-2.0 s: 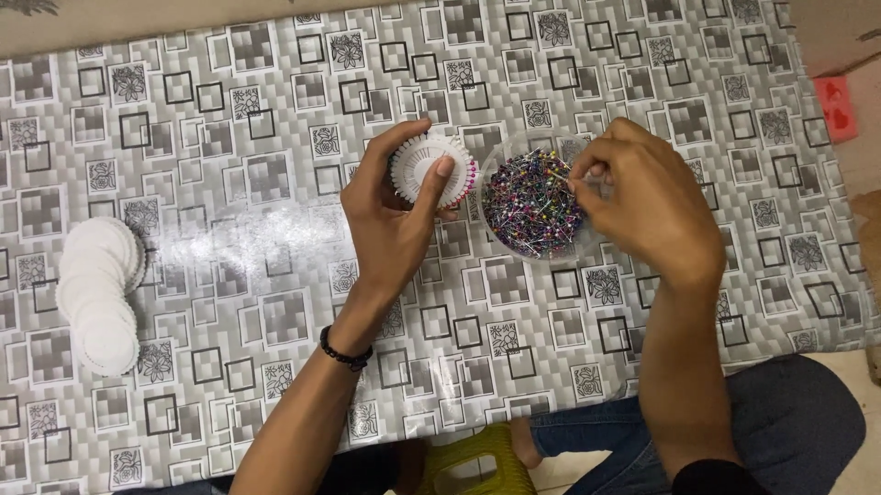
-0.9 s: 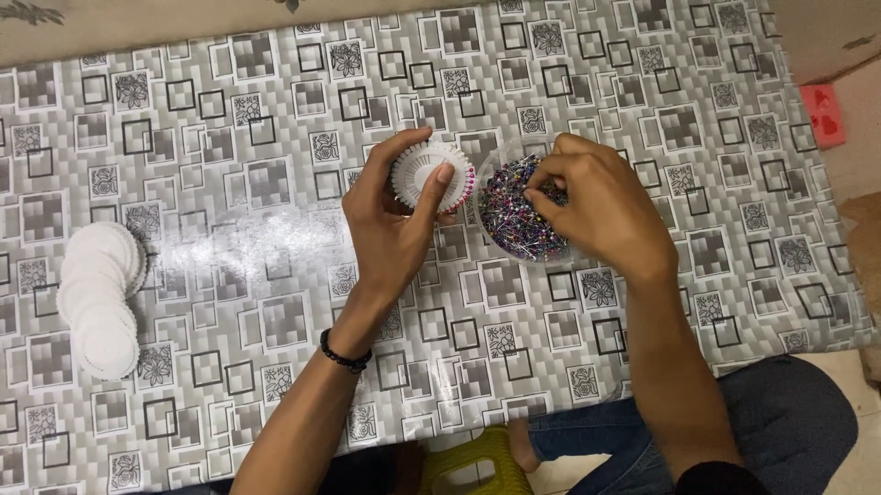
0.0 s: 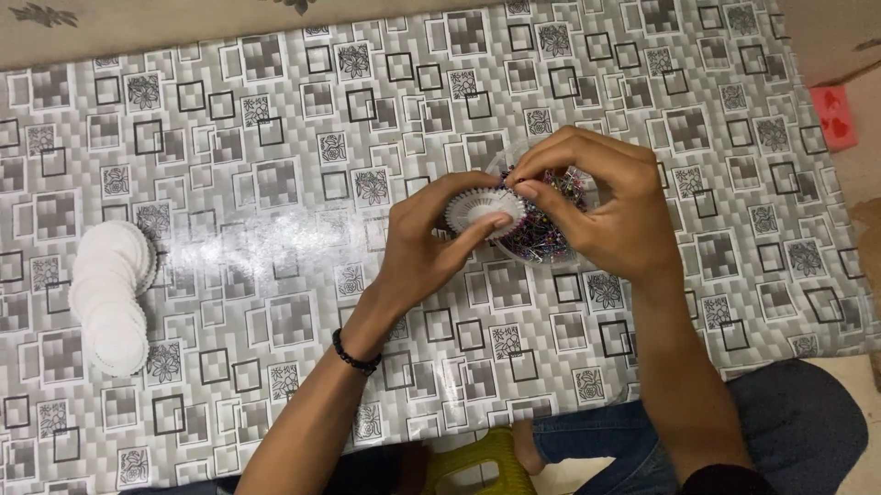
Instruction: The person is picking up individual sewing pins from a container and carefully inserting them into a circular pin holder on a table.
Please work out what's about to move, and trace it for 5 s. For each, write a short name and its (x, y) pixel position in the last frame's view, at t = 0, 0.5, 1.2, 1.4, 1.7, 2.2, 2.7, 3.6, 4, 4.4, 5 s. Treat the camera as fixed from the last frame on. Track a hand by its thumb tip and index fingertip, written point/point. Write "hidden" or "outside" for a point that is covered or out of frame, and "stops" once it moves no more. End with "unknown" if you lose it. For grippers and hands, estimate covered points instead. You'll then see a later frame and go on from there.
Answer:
white circular pin holder: (485, 213) (488, 216) (487, 216) (488, 217) (488, 218) (488, 217) (480, 207) (414, 169) (420, 170) stops
left hand: (506, 225)/(492, 178) (508, 231)/(494, 185) (506, 231)/(493, 184) (507, 233)/(495, 184) (508, 233)/(497, 186) (510, 235)/(496, 184) (501, 221)/(479, 168) (427, 156)/(397, 129) (435, 160)/(407, 129) stops
right hand: (514, 189)/(517, 176) (522, 176)/(528, 168) (519, 180)/(525, 172) (527, 176)/(534, 173) (521, 184)/(526, 175) (510, 193)/(513, 181) (521, 188)/(507, 172) (573, 170)/(558, 148) (549, 193)/(538, 173) (533, 201)/(528, 180) (573, 173)/(573, 167)

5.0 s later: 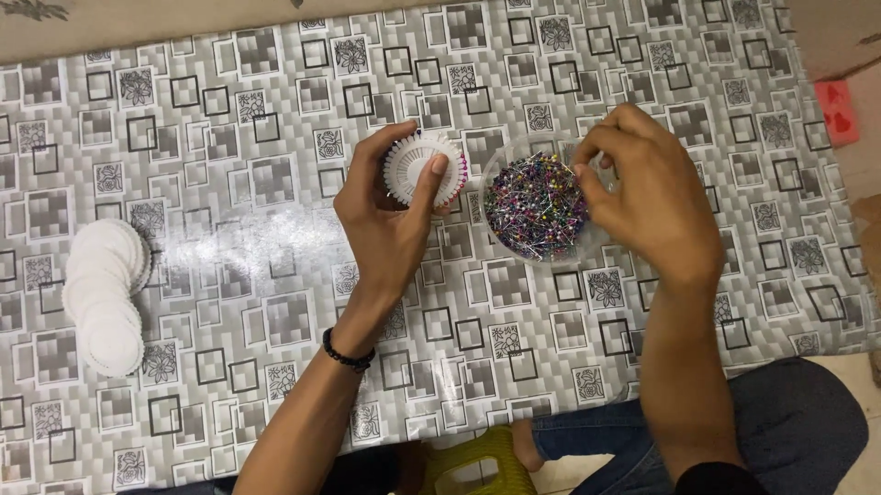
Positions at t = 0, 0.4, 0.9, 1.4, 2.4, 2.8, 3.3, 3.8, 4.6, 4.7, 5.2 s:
left hand: (438, 160)/(411, 128) (441, 161)/(414, 129) (444, 164)/(420, 133) (447, 164)/(423, 135) (445, 164)/(421, 131) (444, 163)/(420, 129) (443, 164)/(419, 129) (444, 164)/(420, 131) (450, 166)/(427, 136) stops
right hand: (576, 171)/(576, 165) (571, 185)/(563, 176) (545, 198)/(539, 188) (553, 209)/(540, 198) (535, 224)/(524, 208) (532, 234)/(520, 219) (545, 221)/(530, 211) (553, 199)/(551, 195) (550, 204)/(538, 190) (549, 202)/(533, 189) (536, 214)/(523, 196)

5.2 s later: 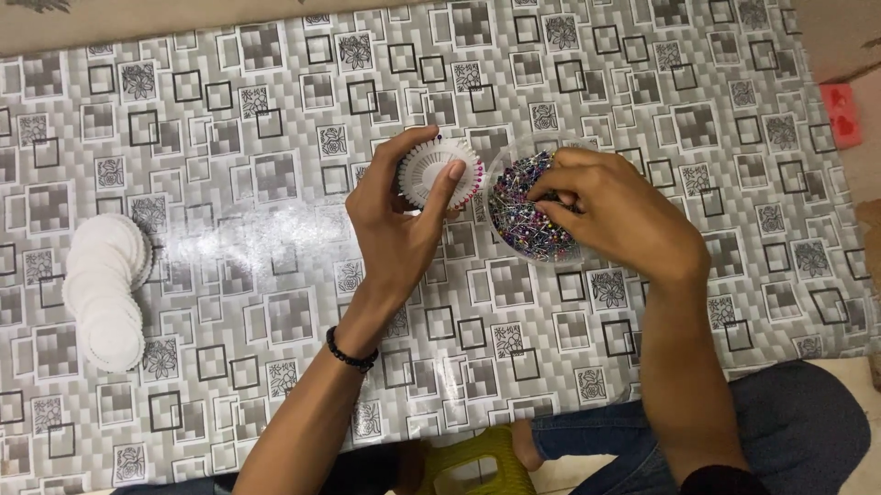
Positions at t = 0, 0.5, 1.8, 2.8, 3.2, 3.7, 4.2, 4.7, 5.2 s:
white circular pin holder: (440, 175) (439, 175) (441, 174) (454, 182) (474, 196) (496, 218) stops
ball-head sewing pin: hidden hidden hidden hidden (564, 192) (528, 185) (518, 187) (524, 184) (515, 192)
left hand: (455, 165)/(432, 134) (452, 162)/(426, 128) (450, 163)/(427, 126) (475, 180)/(453, 145) (498, 201)/(481, 160) (516, 226)/(500, 179) stops
right hand: (539, 213)/(526, 195) (567, 195)/(561, 190) (545, 221)/(532, 201) (552, 211)/(544, 207) (568, 187)/(568, 183) (534, 182)/(547, 171) (525, 182)/(537, 169) (533, 177)/(543, 167) (524, 194)/(532, 182)

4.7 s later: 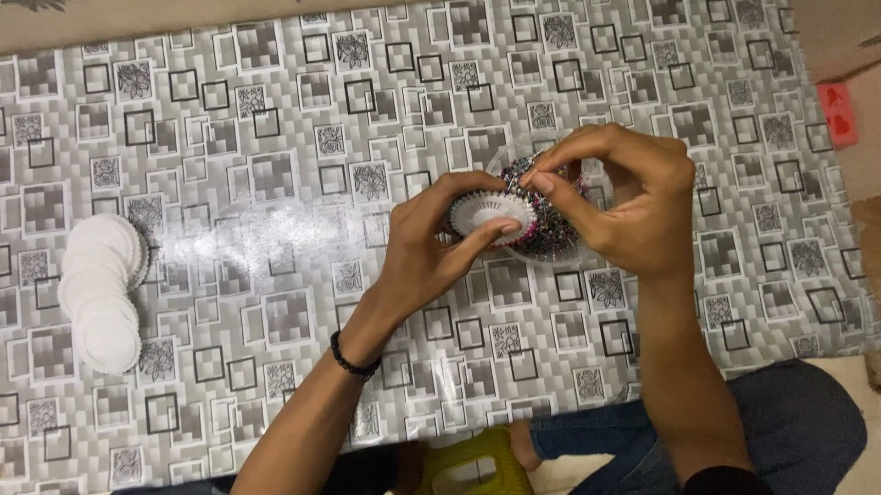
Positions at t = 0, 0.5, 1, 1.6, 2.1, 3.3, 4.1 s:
white circular pin holder: (493, 219) (493, 219) (492, 218) (492, 217) (492, 217) (440, 178) (446, 183)
left hand: (514, 230)/(495, 181) (514, 232)/(498, 183) (513, 231)/(503, 183) (513, 230)/(505, 184) (512, 231)/(505, 183) (455, 167)/(436, 135) (461, 173)/(443, 140)
right hand: (530, 176)/(541, 166) (522, 193)/(529, 181) (523, 194)/(526, 181) (531, 196)/(530, 181) (533, 200)/(530, 180) (560, 167)/(545, 145) (559, 170)/(537, 151)

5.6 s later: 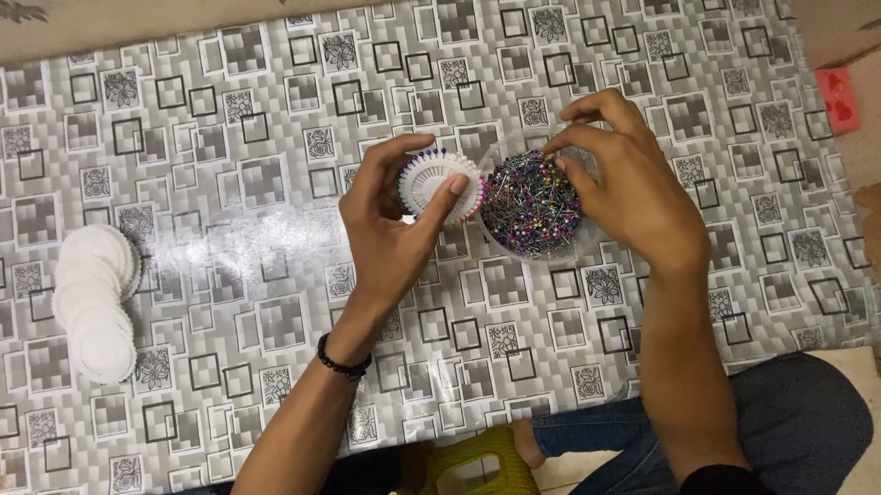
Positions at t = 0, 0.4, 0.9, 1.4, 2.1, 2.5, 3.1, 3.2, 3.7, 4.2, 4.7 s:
white circular pin holder: (440, 187) (449, 193) (413, 167) (414, 158) (417, 155) (418, 156) (414, 153) (416, 153) stops
left hand: (460, 181)/(427, 141) (466, 188)/(440, 152) (415, 154)/(390, 138) (422, 154)/(390, 119) (430, 158)/(392, 119) (431, 157)/(393, 120) (427, 155)/(389, 117) (430, 155)/(392, 119) stops
right hand: (559, 163)/(546, 152) (551, 167)/(541, 156) (545, 172)/(533, 151) (585, 139)/(584, 124) (585, 189)/(578, 185) (592, 194)/(578, 186) (572, 203)/(564, 193) (565, 209)/(567, 191) (554, 211)/(539, 192) (551, 207)/(545, 191) (551, 188)/(539, 184)

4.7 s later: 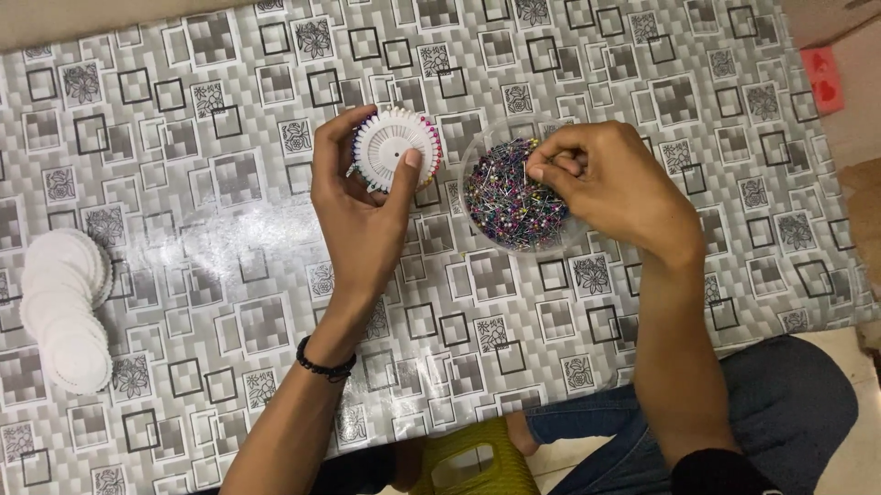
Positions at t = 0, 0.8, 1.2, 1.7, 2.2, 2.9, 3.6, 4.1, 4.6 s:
clear round container of colorful pins: (520, 191) (520, 191) (520, 191) (520, 191) (520, 191) (516, 194) (536, 179) stops
right hand: (535, 178)/(523, 174) (562, 169)/(561, 171) (547, 182)/(528, 172) (560, 164)/(551, 170) (546, 157)/(539, 147) (489, 240)/(490, 201) (529, 204)/(525, 142) (528, 236)/(524, 132) (517, 234)/(517, 134)

